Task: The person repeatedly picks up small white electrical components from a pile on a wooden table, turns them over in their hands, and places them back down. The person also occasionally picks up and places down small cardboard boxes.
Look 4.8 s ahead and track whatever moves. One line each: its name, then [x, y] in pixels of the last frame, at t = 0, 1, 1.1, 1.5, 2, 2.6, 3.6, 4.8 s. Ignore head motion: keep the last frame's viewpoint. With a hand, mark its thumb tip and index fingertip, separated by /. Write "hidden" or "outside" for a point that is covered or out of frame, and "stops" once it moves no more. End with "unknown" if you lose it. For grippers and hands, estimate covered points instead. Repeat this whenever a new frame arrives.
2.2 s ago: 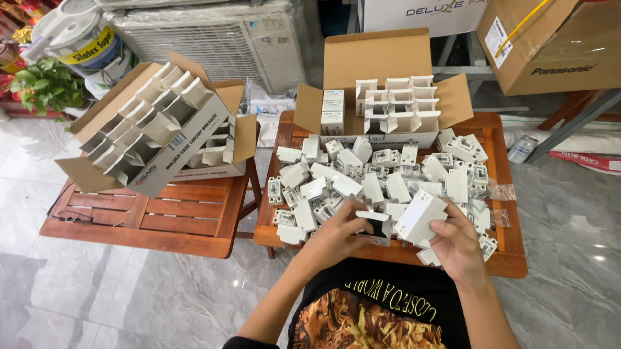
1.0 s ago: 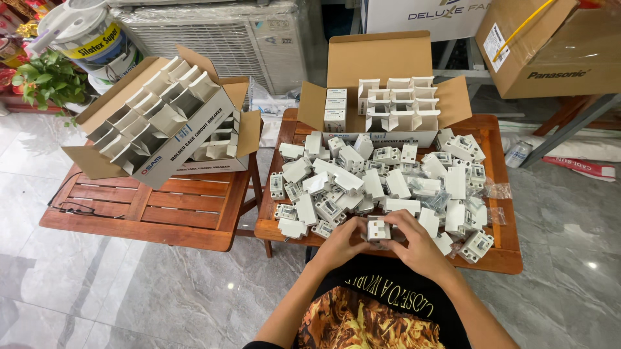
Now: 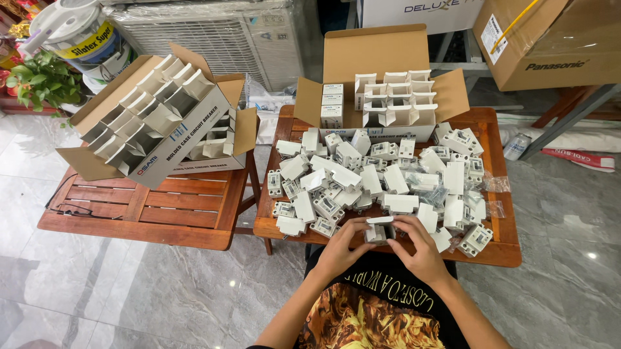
small clear bag of screws: hidden [416, 182] [405, 188] [394, 206] [390, 211] [375, 228] hidden hidden
left hand: [373, 246]/[368, 229] [359, 220]/[358, 214] [363, 206]/[371, 201] [389, 207]/[390, 200] [382, 213]/[382, 202] [373, 236]/[371, 222] stops
right hand: [388, 240]/[390, 222] [413, 182]/[414, 175] [409, 189]/[407, 187] [396, 210]/[402, 187] [395, 218]/[385, 215] [385, 225]/[383, 216] [386, 219]/[388, 211] [373, 233]/[388, 224]

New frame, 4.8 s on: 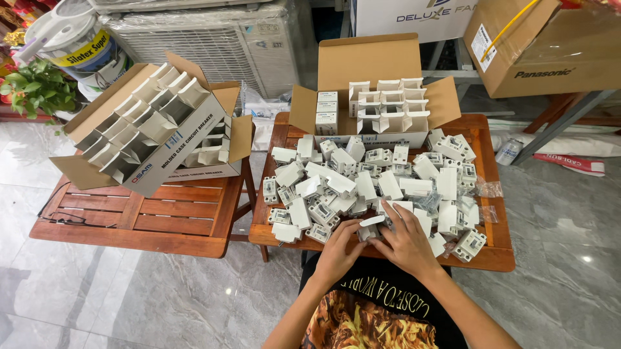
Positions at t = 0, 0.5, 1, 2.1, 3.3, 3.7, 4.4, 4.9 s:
small white cardboard box: [373, 229] [375, 231] [375, 233] [370, 194] [328, 129] stops
left hand: [364, 242]/[364, 226] [365, 242]/[364, 236] [370, 240]/[368, 234] [367, 210]/[362, 186] [337, 151]/[329, 138] [355, 175]/[353, 160] [382, 258]/[383, 250] [404, 234]/[382, 199]
right hand: [369, 238]/[383, 230] [378, 241]/[378, 232] [378, 238]/[375, 230] [378, 207]/[371, 189] [345, 134]/[341, 133] [409, 166]/[405, 159] [390, 225]/[393, 209] [410, 195]/[409, 185]

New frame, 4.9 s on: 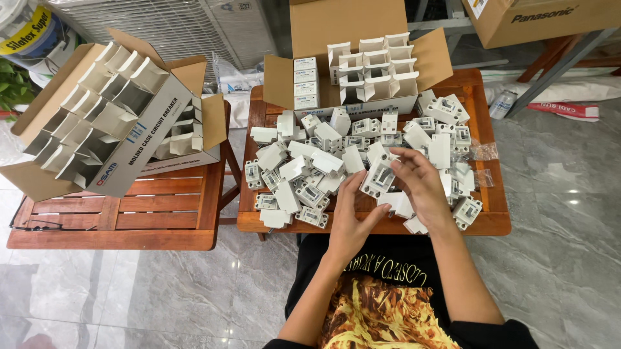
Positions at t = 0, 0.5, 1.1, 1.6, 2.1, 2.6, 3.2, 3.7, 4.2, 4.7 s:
white circuit breaker: [380, 174] [362, 192] [364, 182] [368, 180] [372, 183] [375, 191] [376, 198] [366, 194] [364, 199] [357, 189]
left hand: [387, 206]/[362, 171] [352, 191]/[347, 168] [350, 176]/[357, 157] [354, 181]/[363, 160] [358, 183]/[359, 160] [361, 188]/[367, 169] [365, 194]/[373, 175] [352, 192]/[364, 178] [351, 194]/[364, 180] [343, 186]/[355, 175]
right hand: [392, 162]/[390, 151] [368, 210]/[367, 185] [364, 204]/[377, 180] [369, 201]/[382, 176] [375, 199]/[381, 167] [383, 194]/[378, 173] [385, 196]/[382, 188] [369, 220]/[369, 182] [367, 224]/[361, 219] [370, 216]/[369, 190]

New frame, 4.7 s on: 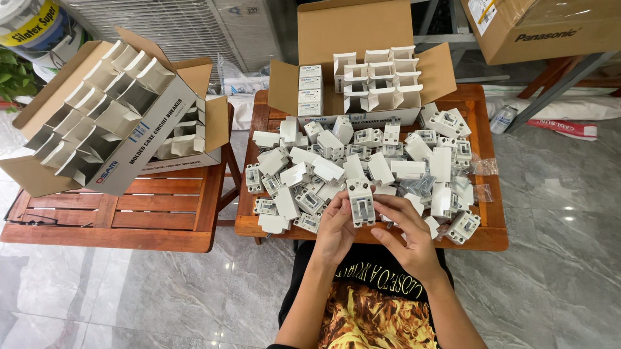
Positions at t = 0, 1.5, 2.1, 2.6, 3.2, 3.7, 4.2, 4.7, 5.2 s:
white circuit breaker: [361, 203] [372, 202] [386, 202] [385, 200] [382, 208] [392, 211] [389, 209] [380, 224] [392, 210]
left hand: [346, 199]/[358, 188] [357, 205]/[355, 190] [390, 231]/[371, 187] [389, 227]/[372, 186] [369, 221]/[370, 195] [385, 230]/[380, 201] [387, 230]/[383, 206] [367, 224]/[369, 223] [386, 229]/[379, 203]
right hand: [373, 231]/[374, 205] [380, 226]/[389, 199] [401, 214]/[394, 190] [399, 213]/[388, 188] [374, 235]/[383, 199] [402, 222]/[401, 191] [407, 217]/[395, 192] [395, 239]/[389, 199] [404, 223]/[399, 191]

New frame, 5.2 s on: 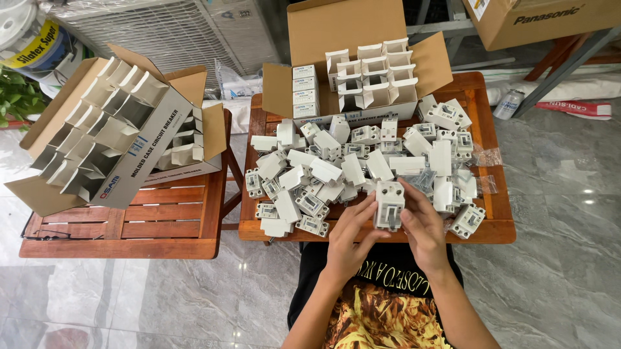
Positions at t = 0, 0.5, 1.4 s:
left hand: [384, 225]/[374, 200] [392, 231]/[380, 198] [364, 220]/[385, 212]
right hand: [402, 217]/[396, 186] [416, 200]/[404, 200] [393, 213]/[385, 195]

